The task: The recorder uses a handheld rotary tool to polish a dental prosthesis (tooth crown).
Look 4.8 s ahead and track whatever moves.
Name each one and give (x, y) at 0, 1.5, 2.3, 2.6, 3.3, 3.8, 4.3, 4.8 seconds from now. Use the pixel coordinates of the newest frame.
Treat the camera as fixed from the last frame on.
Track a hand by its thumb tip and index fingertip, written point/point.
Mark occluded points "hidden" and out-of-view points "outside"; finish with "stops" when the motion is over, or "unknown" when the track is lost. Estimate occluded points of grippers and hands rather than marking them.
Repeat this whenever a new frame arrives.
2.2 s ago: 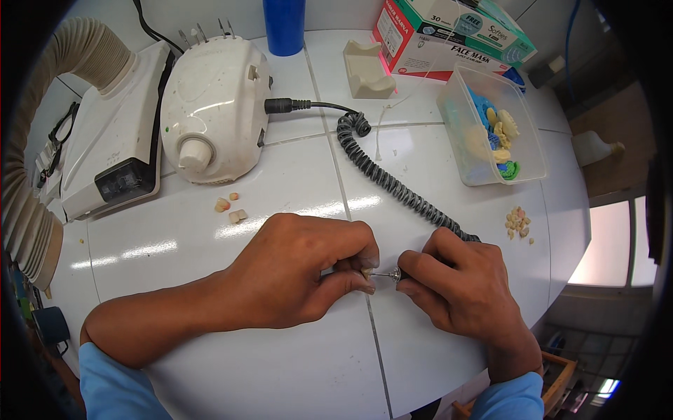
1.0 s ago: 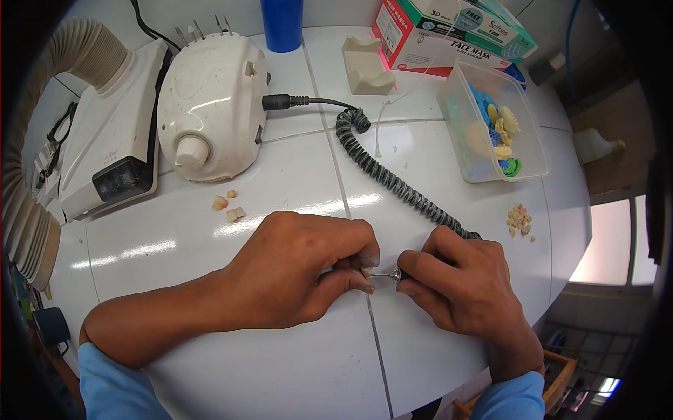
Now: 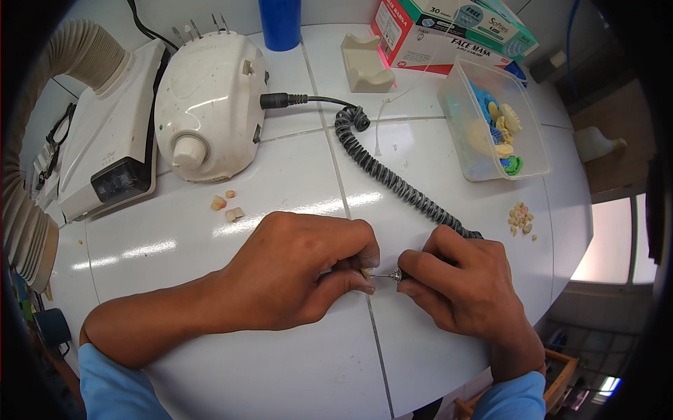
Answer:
right hand: (399, 287)/(407, 273) (402, 285)/(410, 270) (401, 283)/(410, 269) (402, 284)/(410, 270) (402, 284)/(410, 270) (404, 272)/(413, 258) (396, 274)/(409, 261) (397, 274)/(410, 261)

